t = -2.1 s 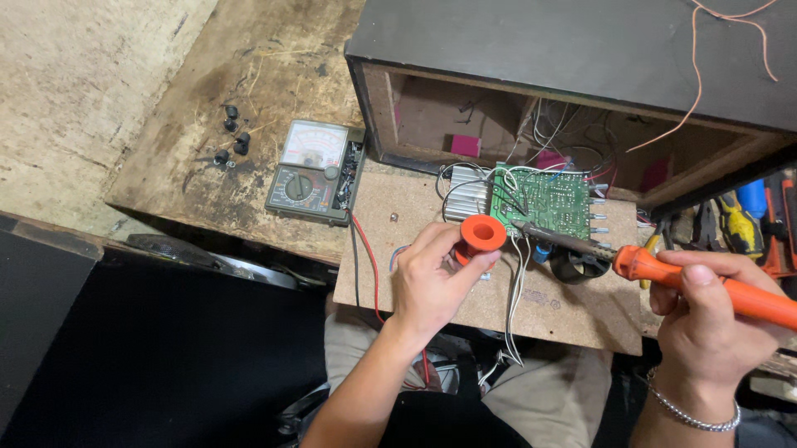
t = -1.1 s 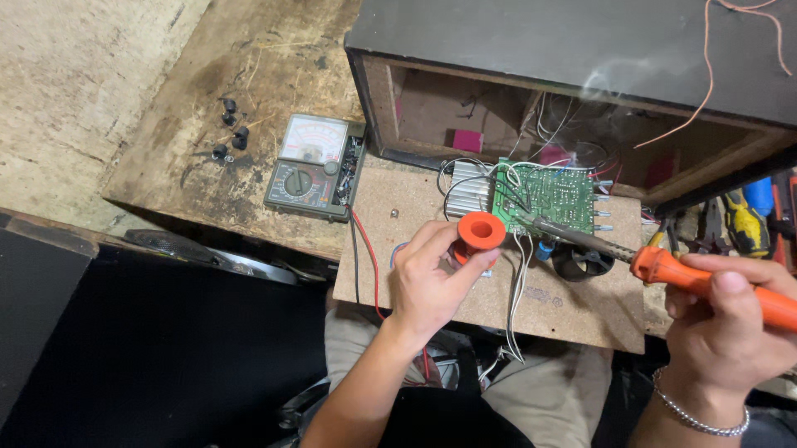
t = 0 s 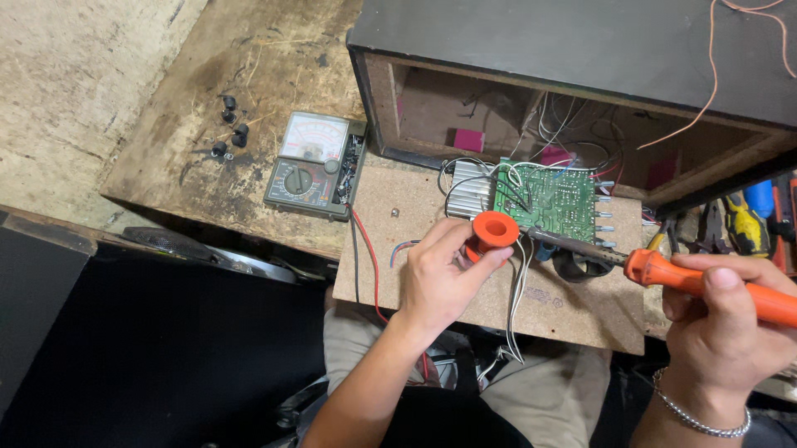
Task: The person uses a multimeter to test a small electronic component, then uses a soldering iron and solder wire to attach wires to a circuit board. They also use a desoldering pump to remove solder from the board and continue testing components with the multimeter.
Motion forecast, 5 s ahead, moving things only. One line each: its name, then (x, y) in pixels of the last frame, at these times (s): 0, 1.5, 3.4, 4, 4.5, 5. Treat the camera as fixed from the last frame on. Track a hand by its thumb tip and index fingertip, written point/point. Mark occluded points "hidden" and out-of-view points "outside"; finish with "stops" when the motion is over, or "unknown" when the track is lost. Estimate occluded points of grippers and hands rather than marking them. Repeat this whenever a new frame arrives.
orange solder wire spool: (492, 235) (493, 233) outside stops
knotted white wire pair: (513, 302) (513, 302) (513, 302) (516, 306) (514, 309) (477, 295)
left hand: (505, 250)/(485, 239) (507, 249)/(486, 236) (471, 56)/outside (500, 366)/(497, 348) (488, 365)/(490, 348) (438, 330)/(432, 304)
right hand: (716, 273)/(690, 263) (716, 273)/(690, 262) (781, 262)/(778, 256) (572, 366)/(556, 358) (475, 406)/(473, 392) (591, 334)/(596, 321)

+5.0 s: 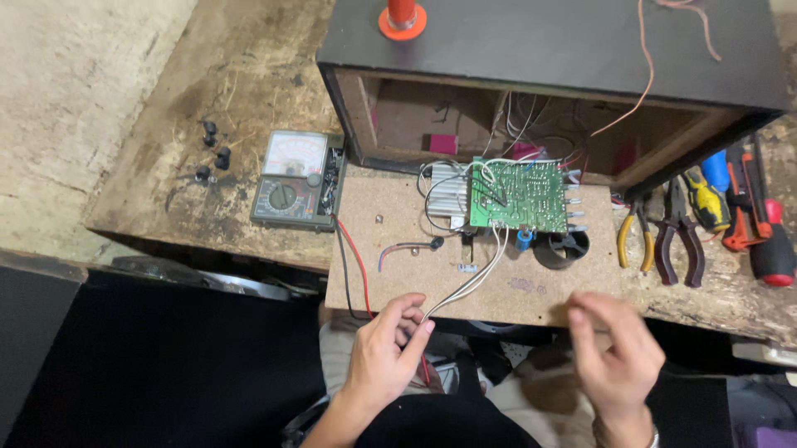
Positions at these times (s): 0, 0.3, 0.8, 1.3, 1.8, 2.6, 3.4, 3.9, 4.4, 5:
green circuit board with heatsink: (516, 194) (516, 194) (510, 175) (518, 141) (523, 139) (513, 195) (508, 206) stops
knotted white wire pair: (466, 289) (461, 279) (428, 235) (424, 165) (469, 183) (487, 250) (426, 274) (419, 260) (441, 256) (434, 337)
left hand: (430, 325)/(421, 300) (418, 309)/(416, 288) (373, 271)/(359, 244) (392, 214)/(375, 178) (456, 234)/(431, 199) (477, 283)/(477, 264) (430, 261)/(431, 238) (390, 285)/(394, 279) (420, 262)/(423, 256) (487, 268)/(462, 194)
right hand: (572, 311)/(575, 298) (568, 248)/(580, 215) (551, 202)/(555, 188) (593, 121)/(589, 122) (586, 120)/(583, 129) (560, 232)/(567, 216) (768, 202)/(727, 206) unknown

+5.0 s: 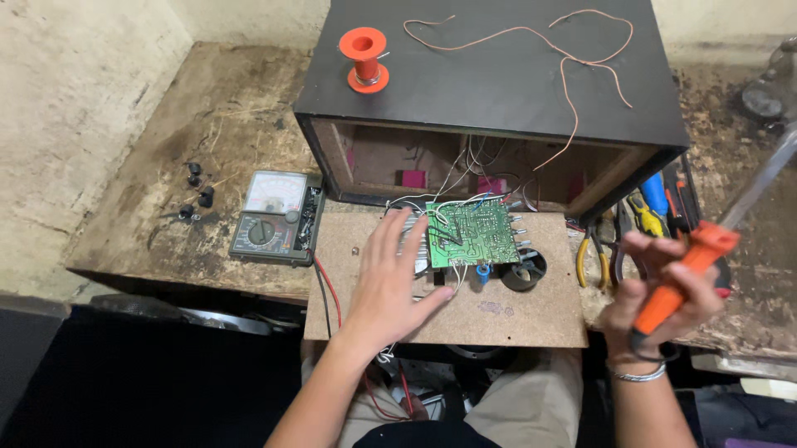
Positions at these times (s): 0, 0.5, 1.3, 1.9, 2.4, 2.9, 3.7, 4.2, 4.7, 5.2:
orange-handled soldering iron: (712, 243) (709, 269) (606, 186) (564, 186) (746, 213) (700, 150) hidden hidden (574, 377) (601, 319)
green circuit board with heatsink: (470, 233) (470, 233) (468, 199) (465, 200) (467, 215) (457, 232) (449, 231) stops
blue and yellow desoldering pump: (654, 193) (654, 193) (654, 193) (654, 193) (654, 193) (654, 193) (748, 337) (511, 426) (496, 437) (403, 300)
left hand: (452, 288)/(426, 220) (457, 278)/(437, 211) (444, 229)/(429, 195) (442, 226)/(428, 193) (444, 247)/(431, 214) (440, 269)/(422, 238) (558, 344)/(537, 301) (529, 446)/(504, 414) (565, 445)/(565, 434) (406, 357)/(447, 294)
right hand: (637, 284)/(680, 268) (668, 315)/(698, 290) (549, 214)/(582, 209) (528, 210)/(540, 207) (650, 221)/(683, 224) (658, 192)/(675, 162) (739, 353)/(738, 343) (730, 393)/(746, 353) (577, 438)/(555, 378) (628, 342)/(619, 310)

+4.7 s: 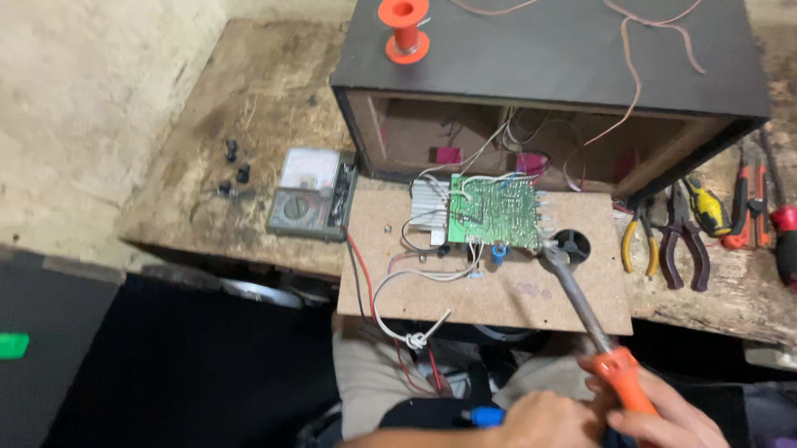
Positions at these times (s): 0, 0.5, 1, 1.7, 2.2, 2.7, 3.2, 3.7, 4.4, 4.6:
orange-handled soldering iron: (614, 366) (652, 307) (593, 293) (603, 286) (620, 289) (714, 330) (633, 319) (584, 298) (596, 295) (596, 293)
blue and yellow desoldering pump: (529, 419) (444, 276) (374, 167) (397, 163) (382, 168) (549, 410) (588, 399) (353, 164) (400, 155) (405, 154)
left hand: (602, 433)/(602, 423) (449, 333)/(490, 274) (361, 177)/(364, 137) (390, 173)/(389, 137) (369, 179)/(380, 147) (548, 436)/(559, 400) (610, 434)/(605, 397) (345, 192)/(373, 134) (389, 173)/(405, 131) (392, 171)/(407, 132)
right hand: (614, 427)/(593, 365) (682, 332)/(672, 298) (598, 296)/(595, 277) (621, 292)/(612, 272) (641, 299)/(632, 279) (743, 346)/(700, 379) (670, 412)/(645, 323) (602, 320)/(594, 286) (615, 311)/(604, 281) (612, 309)/(602, 282)

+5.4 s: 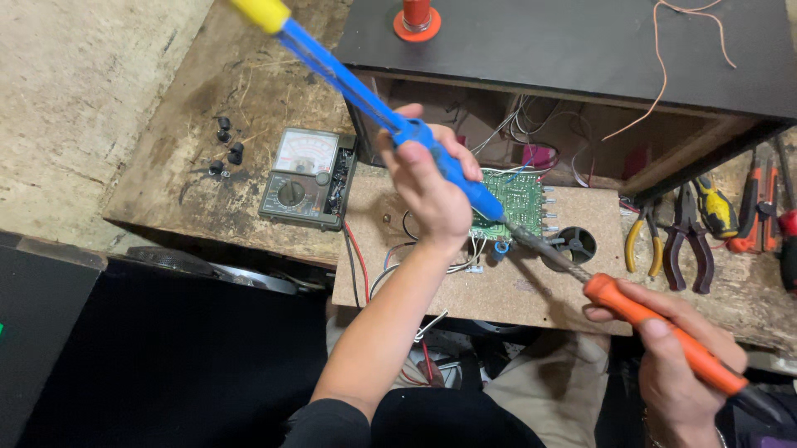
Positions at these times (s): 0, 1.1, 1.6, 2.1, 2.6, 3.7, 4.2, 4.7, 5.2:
orange-handled soldering iron: (616, 299) (608, 312) (614, 317) (590, 296) (596, 296) (685, 305) (607, 352) (706, 279) (593, 292)
blue and yellow desoldering pump: (413, 137) (558, 382) (354, 191) (373, 155) (398, 151) (385, 232) (551, 414) (527, 364) (354, 167)
left hand: (405, 147)/(419, 119) (553, 401)/(565, 375) (279, 176)/(334, 151) (349, 182)/(379, 125) (381, 175)/(398, 122) (387, 248)/(401, 218) (561, 433)/(575, 391) (545, 405)/(536, 344) (325, 190)/(343, 129)
right hand: (641, 317)/(627, 285) (638, 387)/(613, 321) (654, 378)/(625, 323) (603, 310)/(602, 283) (612, 310)/(608, 285) (743, 373)/(718, 301) (652, 419)/(613, 372) (737, 343)/(723, 288) (613, 310)/(609, 282)

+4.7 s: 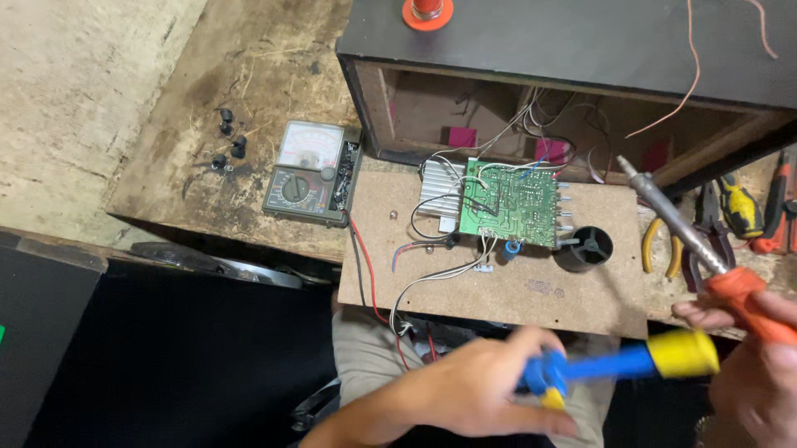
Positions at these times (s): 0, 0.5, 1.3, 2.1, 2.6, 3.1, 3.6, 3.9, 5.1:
orange-handled soldering iron: (735, 286) (614, 299) (629, 307) (612, 334) (614, 320) (588, 287) (577, 285) (582, 284) (632, 333)
blue and yellow desoldering pump: (544, 373) (365, 167) (387, 212) (362, 220) (385, 219) (383, 227) (367, 236) (368, 235) (353, 204)
left hand: (564, 420)/(553, 352) (335, 192)/(353, 126) (317, 214)/(370, 164) (294, 233)/(346, 173) (307, 211)/(360, 168) (309, 232)/(361, 175) (296, 251)/(347, 185) (295, 253)/(345, 186) (306, 226)/(361, 163)
right hand: (767, 355)/(752, 296) (636, 319)/(631, 289) (609, 362)/(624, 335) (573, 360)/(605, 364) (602, 380)/(617, 347) (551, 323)/(593, 311) (541, 322)/(583, 308) (544, 326)/(587, 307) (604, 371)/(633, 355)

